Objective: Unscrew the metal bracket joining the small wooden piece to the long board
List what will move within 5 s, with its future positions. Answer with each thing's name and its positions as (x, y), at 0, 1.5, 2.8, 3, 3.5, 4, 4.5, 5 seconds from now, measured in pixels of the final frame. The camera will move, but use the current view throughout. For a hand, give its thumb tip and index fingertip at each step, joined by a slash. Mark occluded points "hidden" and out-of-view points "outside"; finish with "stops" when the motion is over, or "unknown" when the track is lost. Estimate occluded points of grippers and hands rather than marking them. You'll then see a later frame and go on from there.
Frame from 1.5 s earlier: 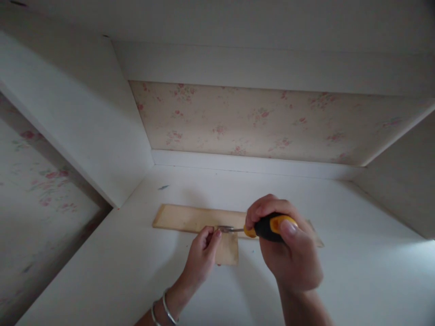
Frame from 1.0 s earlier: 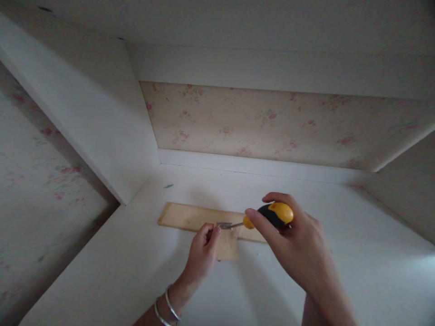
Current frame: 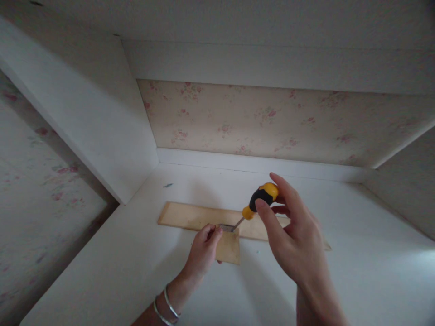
yellow and black screwdriver: (256, 205) (264, 216) (262, 215) (262, 216) (264, 217) (260, 213) (263, 215) (266, 222)
small wooden piece: (228, 247) (232, 257) (232, 260) (232, 260) (232, 261) (232, 260) (232, 259) (232, 264)
metal hinge bracket: (226, 227) (231, 236) (232, 239) (232, 239) (232, 240) (231, 238) (231, 237) (232, 242)
left hand: (222, 228)/(221, 236) (228, 236)/(226, 244) (228, 238)/(227, 244) stops
right hand: (261, 203)/(271, 177) (258, 202)/(265, 193) (262, 206)/(264, 189) (258, 201)/(268, 192) (262, 203)/(265, 188) (260, 209)/(263, 191) (259, 201)/(270, 190) (267, 203)/(269, 195)

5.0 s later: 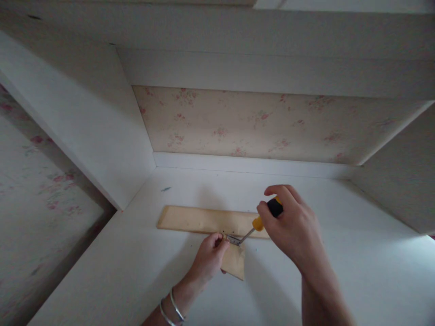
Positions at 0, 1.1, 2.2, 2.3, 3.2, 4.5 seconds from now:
yellow and black screwdriver: (264, 217) (248, 212) (251, 213) (251, 213) (252, 215) (248, 212)
right hand: (264, 200)/(266, 193) (251, 208)/(240, 192) (251, 211)/(245, 189) (242, 200)/(260, 196) (244, 199)/(264, 201) (244, 210)/(242, 191)

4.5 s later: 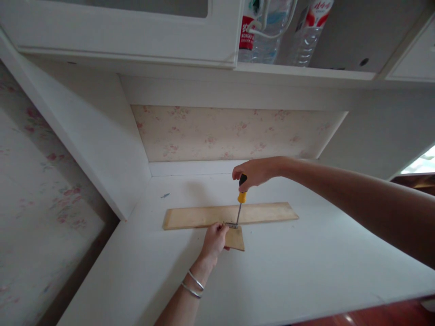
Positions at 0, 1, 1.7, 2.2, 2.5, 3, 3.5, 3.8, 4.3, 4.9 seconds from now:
right hand: (240, 192)/(236, 182) (239, 184)/(251, 185) (239, 181)/(257, 184) (243, 187)/(248, 184) (240, 183)/(254, 184) (246, 191)/(245, 184) (241, 183)/(259, 187) (241, 188)/(248, 184) (237, 185)/(246, 183) (246, 188)/(245, 184)

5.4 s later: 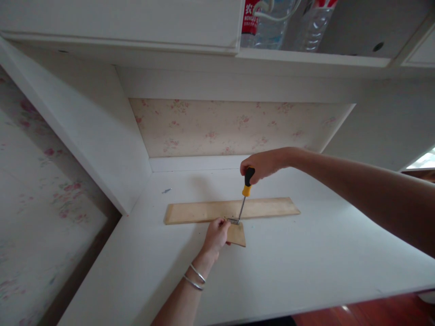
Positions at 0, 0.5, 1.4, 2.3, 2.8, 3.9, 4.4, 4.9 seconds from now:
right hand: (249, 187)/(243, 178) (238, 179)/(250, 180) (241, 178)/(254, 178) (248, 184)/(248, 177) (252, 188)/(250, 178) (253, 183)/(249, 178) (253, 184)/(240, 172) (253, 184)/(242, 174)

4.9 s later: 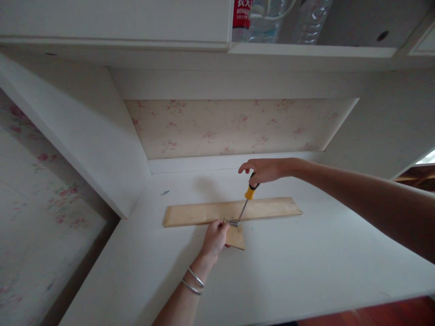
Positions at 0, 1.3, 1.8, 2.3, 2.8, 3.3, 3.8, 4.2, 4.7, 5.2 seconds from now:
yellow and black screwdriver: (250, 192) (257, 194) (256, 194) (252, 188) (269, 190) (264, 229) (255, 224) (258, 223) (260, 224) (262, 223)
small wooden piece: (235, 237) (235, 238) (235, 242) (236, 243) (231, 236) (232, 240) (238, 242) (248, 244) (249, 242) (243, 238)
small metal screw: hidden (240, 225) (242, 230) (243, 228) (238, 221) (236, 224) hidden hidden hidden (185, 197)
left hand: (229, 224)/(229, 231) (231, 225)/(229, 231) (232, 230)/(233, 234) (233, 230)/(232, 233) (227, 223)/(226, 229) (225, 226)/(225, 232) (230, 229)/(231, 236) (242, 232)/(246, 225) (244, 227)/(241, 230) (183, 197)/(181, 200)
right hand: (251, 186)/(241, 174) (271, 190)/(261, 189) (272, 187)/(261, 189) (266, 185)/(255, 183) (281, 191)/(277, 190) (253, 231)/(254, 236) (242, 227)/(247, 231) (245, 227)/(250, 231) (248, 224)/(253, 230) (249, 224)/(254, 229)

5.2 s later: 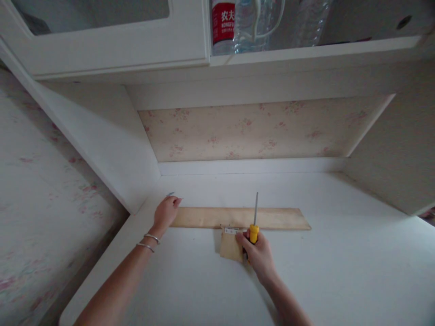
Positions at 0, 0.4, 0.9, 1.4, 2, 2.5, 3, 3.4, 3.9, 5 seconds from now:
metal hinge bracket: (229, 230) (229, 234) (228, 235) (228, 235) (227, 235) (228, 235) (228, 235) (228, 235) (228, 235) (199, 215)
small metal screw: (181, 199) hidden hidden hidden (173, 197) (177, 197) stops
left hand: (180, 199)/(179, 203) (171, 197)/(169, 199) (172, 193)/(174, 191) (170, 196)/(168, 199) (169, 201)/(171, 197) (171, 200)/(175, 200) (171, 199)/(176, 199) (172, 200)/(175, 202) (174, 197)/(176, 200) (197, 212)/(196, 217)
right hand: (239, 233)/(245, 239) (236, 235)/(244, 242) (236, 234)/(243, 240) (235, 235)/(242, 240) (235, 235)/(243, 241) (235, 235)/(242, 240) (235, 235)/(242, 241) (235, 235)/(242, 241) (235, 235)/(242, 240) (231, 239)/(240, 245)

